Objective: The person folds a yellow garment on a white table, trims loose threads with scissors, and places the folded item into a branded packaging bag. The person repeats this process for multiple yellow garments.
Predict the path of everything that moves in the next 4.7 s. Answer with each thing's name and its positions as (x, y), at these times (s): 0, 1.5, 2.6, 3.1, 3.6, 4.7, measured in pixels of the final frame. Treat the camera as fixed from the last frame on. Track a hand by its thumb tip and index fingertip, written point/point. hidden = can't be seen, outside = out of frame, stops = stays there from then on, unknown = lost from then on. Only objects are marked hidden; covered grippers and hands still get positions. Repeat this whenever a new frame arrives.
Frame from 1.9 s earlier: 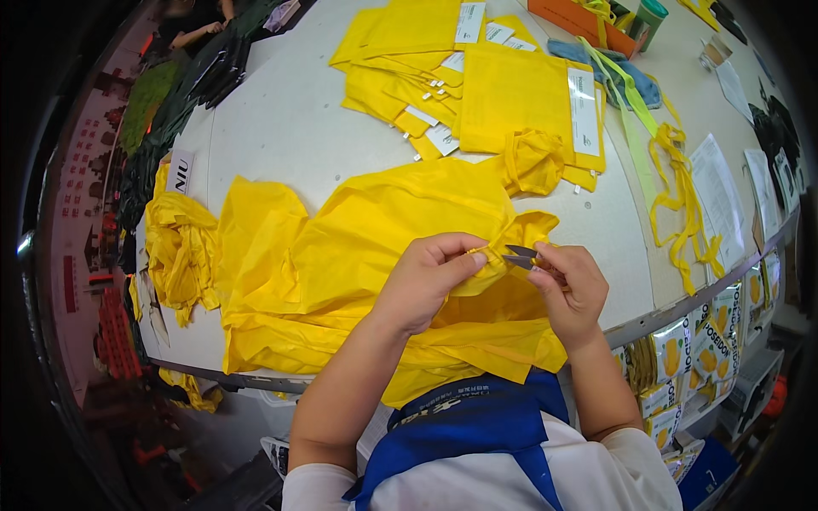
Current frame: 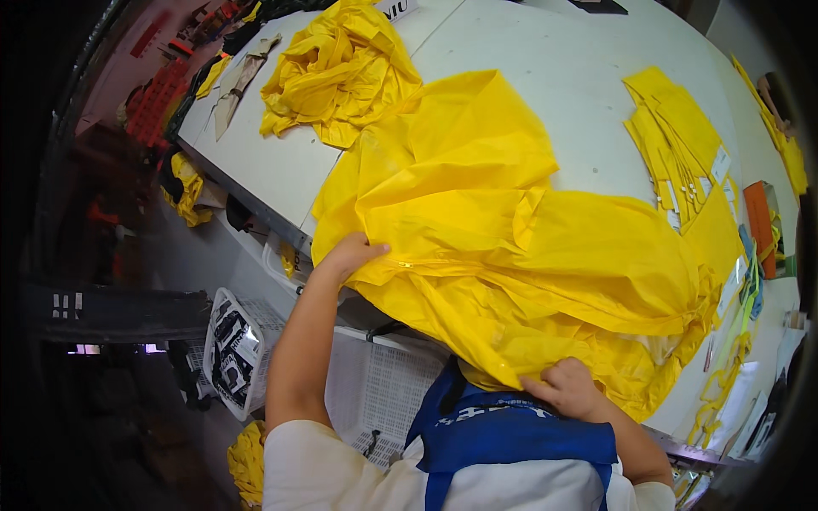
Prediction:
yellow raincoat garment: (498, 262) (558, 285) (536, 272) (539, 273) (563, 276) (535, 258)
left hand: (385, 244)/(386, 242) (358, 212)/(343, 204) (560, 342)/(556, 332) (569, 336)/(561, 324) (480, 312)/(478, 301) (474, 312)/(470, 302)
right hand: (544, 386)/(528, 375) (645, 394)/(644, 389) (626, 371)/(636, 359) (659, 367)/(665, 357) (600, 338)/(603, 333) (574, 344)/(580, 341)

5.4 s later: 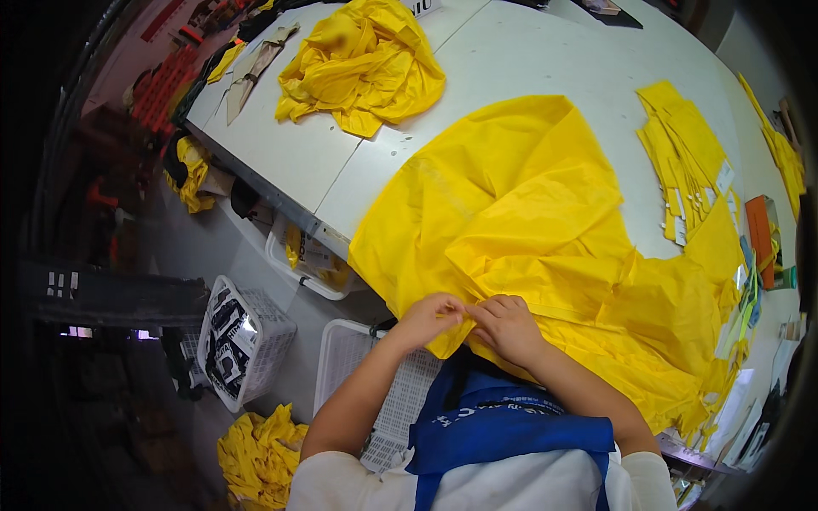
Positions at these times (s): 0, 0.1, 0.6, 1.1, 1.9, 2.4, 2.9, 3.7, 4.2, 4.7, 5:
yellow raincoat garment: (556, 268) (553, 268) (545, 263) (541, 257) (556, 251) (565, 276) (578, 277) (580, 267) (589, 257) (578, 273) (585, 278)
left hand: (454, 315)/(456, 308) (446, 286)/(449, 284) (447, 269)/(448, 258) (456, 300)/(453, 285) (452, 311)/(449, 291) (436, 290)/(441, 260) (610, 326)/(607, 311) (525, 294)/(535, 268) (550, 331)/(546, 320) (524, 367)/(522, 364) (525, 373)/(529, 367)
right hand: (481, 332)/(475, 313) (474, 331)/(465, 314) (449, 335)/(449, 330) (470, 302)/(477, 298) (485, 310)/(491, 299) (626, 311)/(626, 309) (628, 352)/(629, 342) (597, 386)/(601, 376) (598, 386)/(599, 378) (581, 395)/(583, 388) (591, 356)/(595, 349)

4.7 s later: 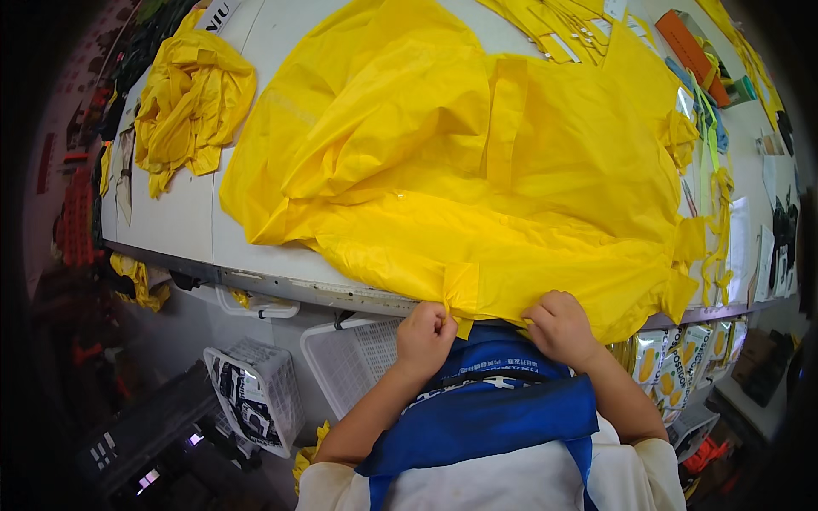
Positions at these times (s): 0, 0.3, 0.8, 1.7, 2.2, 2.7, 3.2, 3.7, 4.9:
yellow raincoat garment: (460, 185) (470, 186) (486, 181) (473, 194) (472, 194) (467, 199) (458, 200) (455, 188) (464, 177)
small thread scissors: (686, 199) (686, 199) (689, 199) (511, 286) (503, 291) (490, 277) (468, 279) (481, 332) (593, 243)
left hand: (450, 315)/(443, 315) (451, 323)/(450, 316) (463, 291)/(439, 276) (469, 316)/(468, 317) (470, 315)/(468, 320) (480, 326)/(478, 329) (484, 329)/(481, 328) (491, 235)/(480, 219) (519, 286)/(520, 290)
right hand: (533, 321)/(530, 313) (519, 275)/(521, 264) (687, 202)/(691, 195) (507, 292)/(505, 276) (506, 295)/(505, 278) (499, 281)/(496, 265) (480, 280)/(485, 275) (491, 324)/(508, 301) (586, 238)/(580, 230)

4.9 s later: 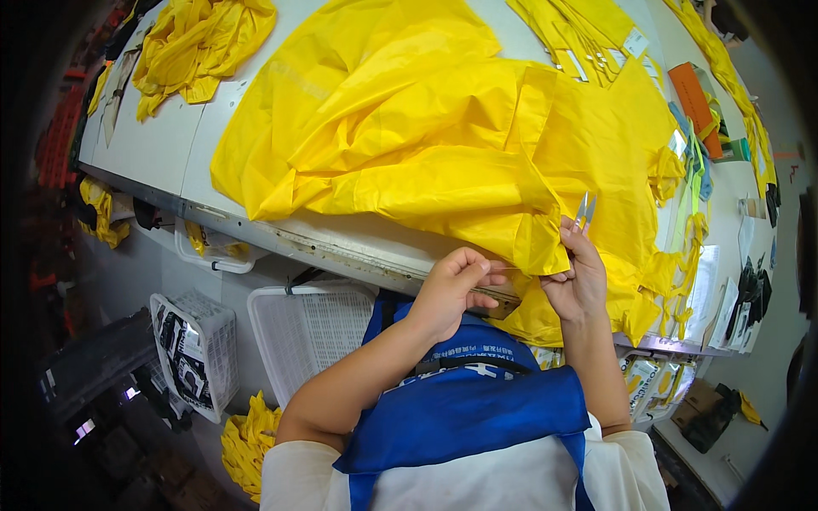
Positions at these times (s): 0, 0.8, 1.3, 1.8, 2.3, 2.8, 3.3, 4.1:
yellow raincoat garment: (454, 153) (455, 154) (454, 156) (454, 148) (495, 150) (447, 147) (405, 151) (444, 126)
small thread scissors: (583, 216) (520, 239) (536, 247) (532, 251) (690, 226) hidden hidden hidden
left hand: (491, 265)/(491, 269) (500, 263)/(494, 255) (499, 265)/(498, 264) (497, 263)/(496, 262) (341, 241)/(344, 232) (256, 188)/(253, 185) (168, 46)/(161, 53) (236, 84)/(237, 85)
right hand: (565, 229)/(561, 221) (534, 249)/(530, 220) (549, 257)/(546, 241) (546, 257)/(544, 243) (683, 230)/(684, 229) (606, 315)/(617, 315) (723, 286)/(716, 276) (597, 324)/(582, 318)

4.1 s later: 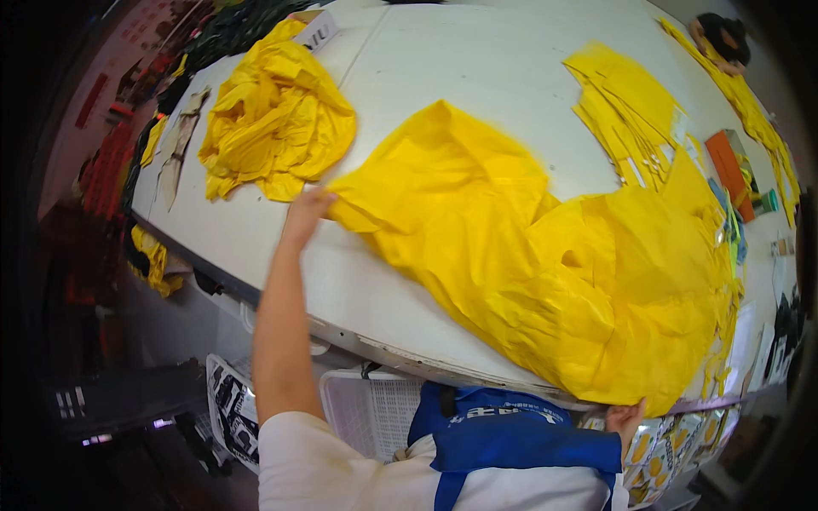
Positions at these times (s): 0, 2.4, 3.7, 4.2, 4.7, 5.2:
yellow raincoat garment: (537, 262) (600, 139) (593, 178) (546, 209) (533, 214) (533, 217)
left hand: (329, 200)/(327, 197) outside (235, 233)/(238, 226) (354, 302)/(355, 295) (270, 279)/(279, 254) (308, 283)/(315, 282)
right hand: (648, 399)/(636, 396) (756, 138)/(759, 133) (778, 345)/(780, 334) (719, 372)/(731, 358) (684, 348)/(687, 339) (679, 358)/(680, 351)

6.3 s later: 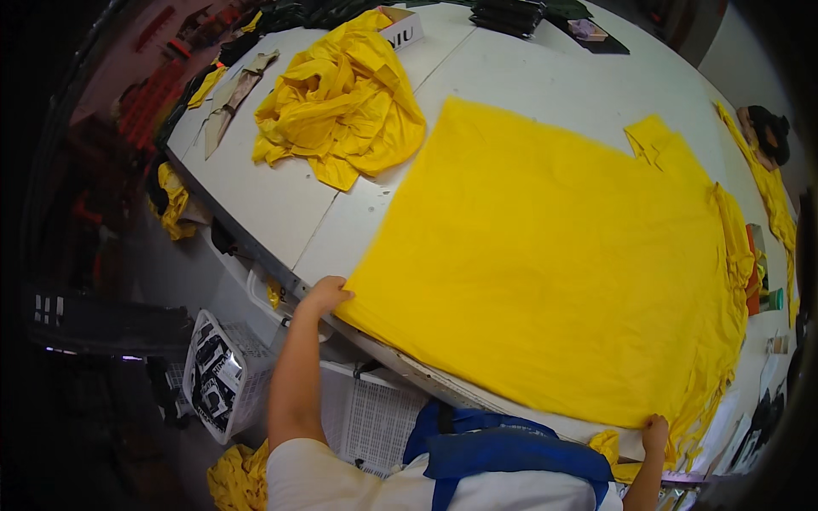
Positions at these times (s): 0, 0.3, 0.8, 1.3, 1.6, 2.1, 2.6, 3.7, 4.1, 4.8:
yellow raincoat garment: (550, 262) (582, 274) (624, 303) (648, 319) (656, 328) (629, 321) (653, 340) (605, 307) (612, 313) (606, 331)
small thread scissors: hidden hidden (688, 412) (688, 412) (688, 412) (688, 412) (688, 412) (688, 412) (688, 413) (640, 442)
left hand: (351, 298)/(347, 296) (471, 323)/(475, 290) (460, 309)/(468, 276) (603, 440)/(624, 415) (598, 443)/(620, 423) (619, 448)/(638, 435) (608, 447)/(623, 437) (511, 327)/(491, 302) (585, 447)/(586, 433) (594, 442)/(590, 423)
right hand: (648, 425)/(648, 424) (635, 445)/(665, 436) (595, 496)/(608, 480) (703, 371)/(705, 369) (692, 386)/(705, 373) (569, 489)/(563, 485) (597, 461)/(609, 443) (617, 408)/(623, 391) (681, 424)/(688, 419) (635, 450)/(640, 437)

